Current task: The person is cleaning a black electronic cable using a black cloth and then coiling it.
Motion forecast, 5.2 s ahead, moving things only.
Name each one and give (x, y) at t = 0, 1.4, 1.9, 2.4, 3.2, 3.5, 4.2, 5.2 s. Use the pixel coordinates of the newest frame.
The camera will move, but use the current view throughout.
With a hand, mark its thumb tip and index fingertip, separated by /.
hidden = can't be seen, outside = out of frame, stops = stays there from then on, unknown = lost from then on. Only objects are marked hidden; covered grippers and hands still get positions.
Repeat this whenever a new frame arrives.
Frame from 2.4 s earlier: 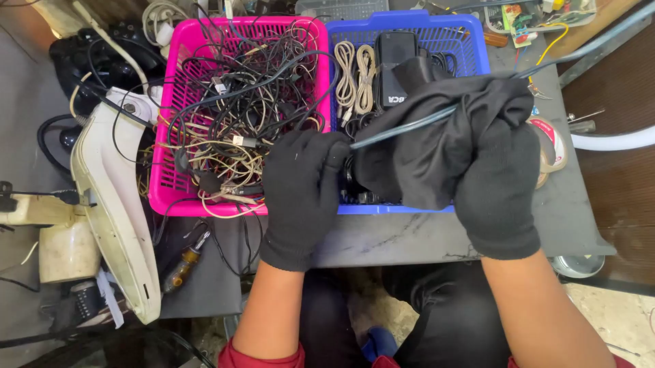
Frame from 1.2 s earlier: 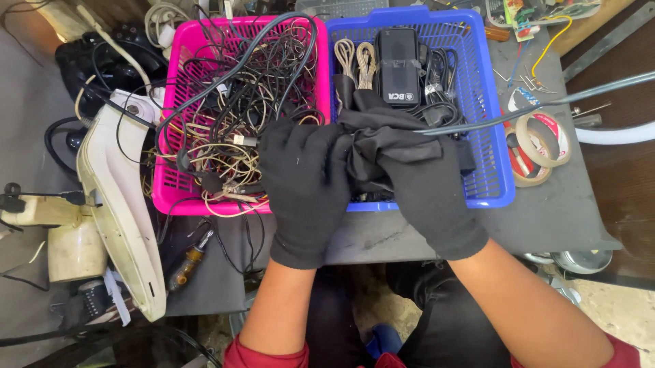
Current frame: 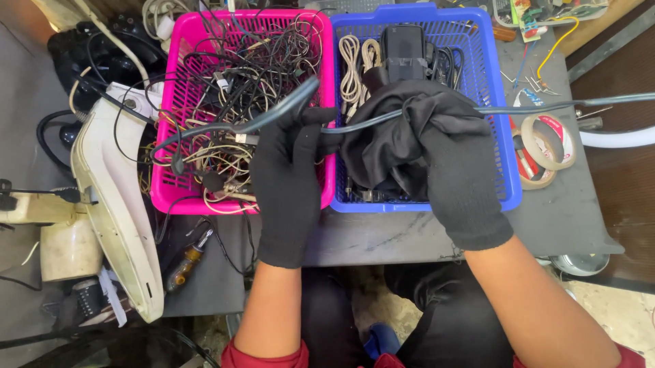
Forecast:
dark twin audio cable: (363, 124) (360, 115) (367, 112) (359, 123) (340, 116) (352, 104) (348, 102) (364, 90)
black cloth: (394, 133) (401, 134) (408, 128) (389, 139) (382, 134) (394, 128) (392, 133) (419, 127)
left hand: (310, 127)/(314, 112) (294, 100)/(311, 102) (317, 117)/(312, 114) (331, 126)/(325, 122) (291, 121)/(313, 114) (340, 131)/(318, 104) (296, 120)/(329, 89) (249, 89)/(234, 115)
right hand: (415, 124)/(404, 109) (443, 117)/(414, 92) (435, 113)/(424, 110) (401, 135)/(391, 121) (385, 131)/(373, 116) (396, 128)/(385, 106) (383, 126)/(374, 119) (438, 114)/(427, 95)

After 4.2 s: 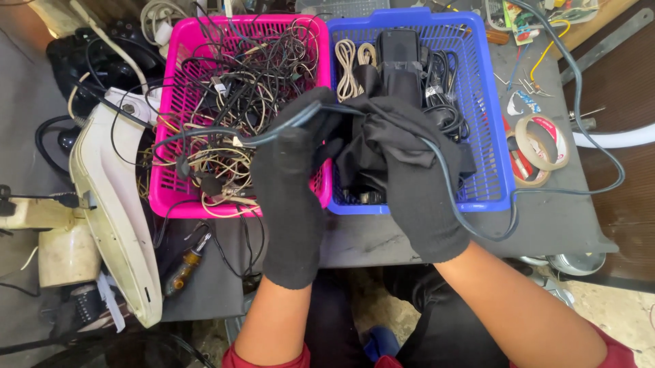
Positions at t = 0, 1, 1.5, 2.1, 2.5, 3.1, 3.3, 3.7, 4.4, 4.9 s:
dark twin audio cable: (343, 108) (358, 96) (358, 109) (361, 92) (382, 89) (369, 108) (440, 117) (367, 119) (368, 118) (456, 104)
black cloth: (387, 138) (414, 131) (411, 135) (407, 131) (407, 130) (399, 131) (383, 140) (394, 133) (394, 134) (383, 141)
left hand: (291, 127)/(324, 96) (245, 97)/(230, 122) (252, 103)/(245, 102) (185, 124)/(231, 151) (334, 85)/(331, 56) (327, 119)/(323, 121) (342, 122)/(345, 120) (340, 123)/(342, 124) (337, 118)/(337, 127) (338, 119)/(334, 123)
right hand: (377, 131)/(368, 124) (432, 119)/(421, 100) (436, 123)/(429, 101) (433, 124)/(430, 98) (436, 110)/(417, 97) (420, 134)/(420, 97) (378, 145)/(377, 129) (393, 123)/(397, 154) (404, 125)/(388, 134) (386, 145)/(374, 138)

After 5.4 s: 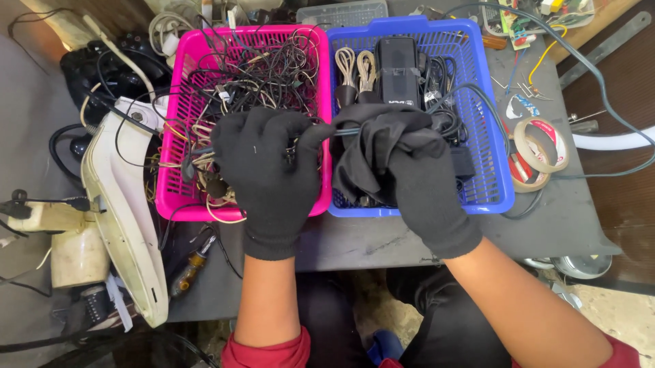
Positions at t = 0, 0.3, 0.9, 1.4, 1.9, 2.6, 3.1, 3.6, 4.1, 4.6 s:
dark twin audio cable: (466, 88) (370, 124) (376, 118) (384, 117) (486, 125) (504, 120) (500, 103) (501, 106) (507, 110) (497, 113)
black cloth: (379, 143) (393, 138) (402, 133) (407, 132) (392, 147) (392, 143) (390, 148) (413, 143) (413, 137) (388, 144)
left hand: (325, 119)/(307, 129) (308, 114)/(284, 128) (365, 135)/(326, 147) (362, 136)/(338, 130) (359, 135)/(347, 126) (361, 137)/(339, 137) (355, 140)/(340, 141) (342, 159)/(341, 143) (306, 123)/(327, 116) (333, 133)/(342, 120)
right hand: (382, 145)/(385, 167) (408, 142)/(397, 153) (398, 131)/(387, 127) (413, 125)/(404, 127) (387, 138)/(368, 122) (398, 148)/(391, 154) (396, 164)/(396, 165) (415, 156)/(415, 145) (421, 144)/(427, 118) (385, 148)/(381, 143)

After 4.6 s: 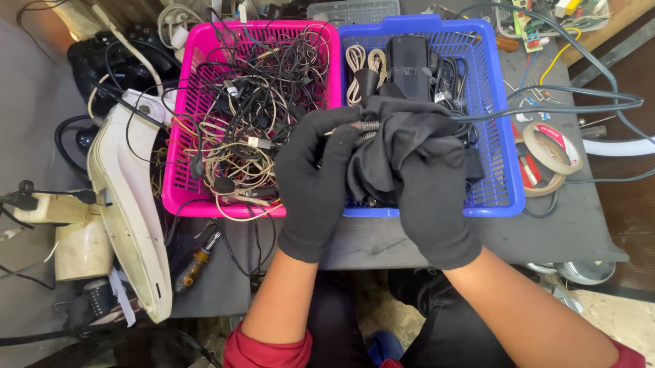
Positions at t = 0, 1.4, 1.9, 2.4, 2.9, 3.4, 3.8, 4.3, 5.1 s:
dark twin audio cable: (512, 111) (509, 104) (514, 96) (507, 89) (519, 86) (502, 73) (505, 67) (499, 70) (442, 87)
black cloth: (397, 141) (401, 135) (392, 143) (392, 164) (421, 149) (463, 142) (454, 142) (453, 144) hidden
left hand: (345, 129)/(354, 116) (331, 123)/(341, 105) (320, 114)/(332, 104) (315, 111)/(327, 100) (311, 110)/(323, 99) (273, 108)/(289, 91) (265, 112)/(275, 91) (270, 111)/(284, 93) (358, 133)/(367, 120)
right hand: (394, 145)/(390, 140) (422, 138)/(413, 127) (401, 160)/(399, 158) (386, 183)/(406, 154) (420, 170)/(411, 129) (470, 161)/(473, 121) (431, 150)/(449, 128) (461, 173)/(442, 157) (460, 128)/(436, 75)

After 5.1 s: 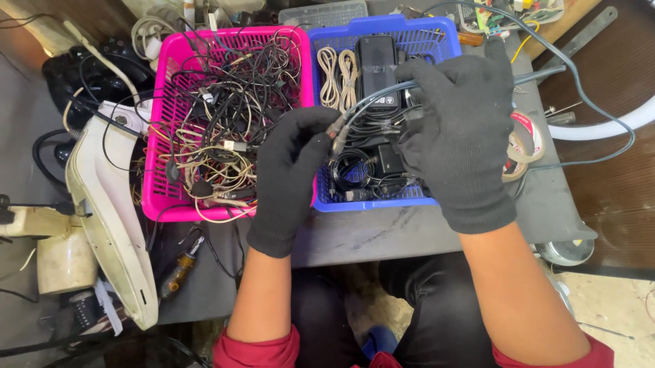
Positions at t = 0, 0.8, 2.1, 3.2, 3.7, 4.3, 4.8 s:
dark twin audio cable: (404, 86) (375, 93) (326, 160) (338, 137) (348, 135) (336, 97) (302, 60)
left hand: (328, 134)/(336, 121) (270, 118)/(303, 158) (305, 120)/(350, 112) (199, 127)/(220, 125) (287, 114)/(273, 101) (229, 117)/(223, 89) (377, 129)/(391, 86)
right hand: (425, 123)/(398, 75) (414, 101)/(406, 96) (325, 164)/(330, 153) (357, 143)/(361, 130) (373, 136)/(351, 123) (397, 116)/(390, 116) (386, 133)/(396, 154)

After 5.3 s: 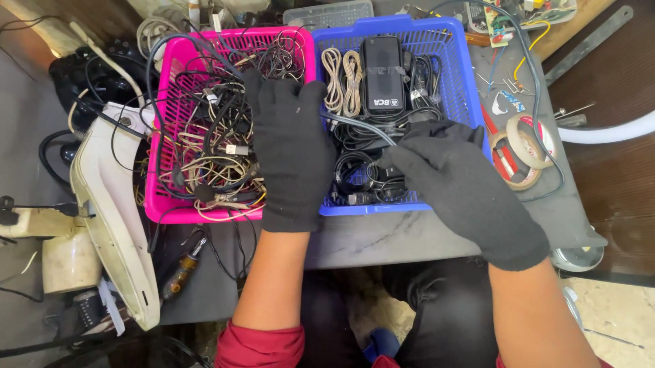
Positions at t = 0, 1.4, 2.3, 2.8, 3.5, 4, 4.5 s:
dark twin audio cable: (358, 124) (393, 121) (412, 174) (370, 168) (333, 92) (321, 103) (304, 100)
left hand: (316, 121)/(327, 97) (368, 123)/(384, 79) (359, 139)/(371, 91) (375, 143)/(379, 101) (326, 120)/(350, 133) (241, 122)/(275, 123) (279, 111)/(305, 114)
right hand: (391, 154)/(381, 180) (401, 139)/(416, 153) (499, 79)/(516, 36) (385, 137)/(347, 135) (362, 119)/(371, 67) (416, 95)/(399, 79) (423, 85)/(407, 67)

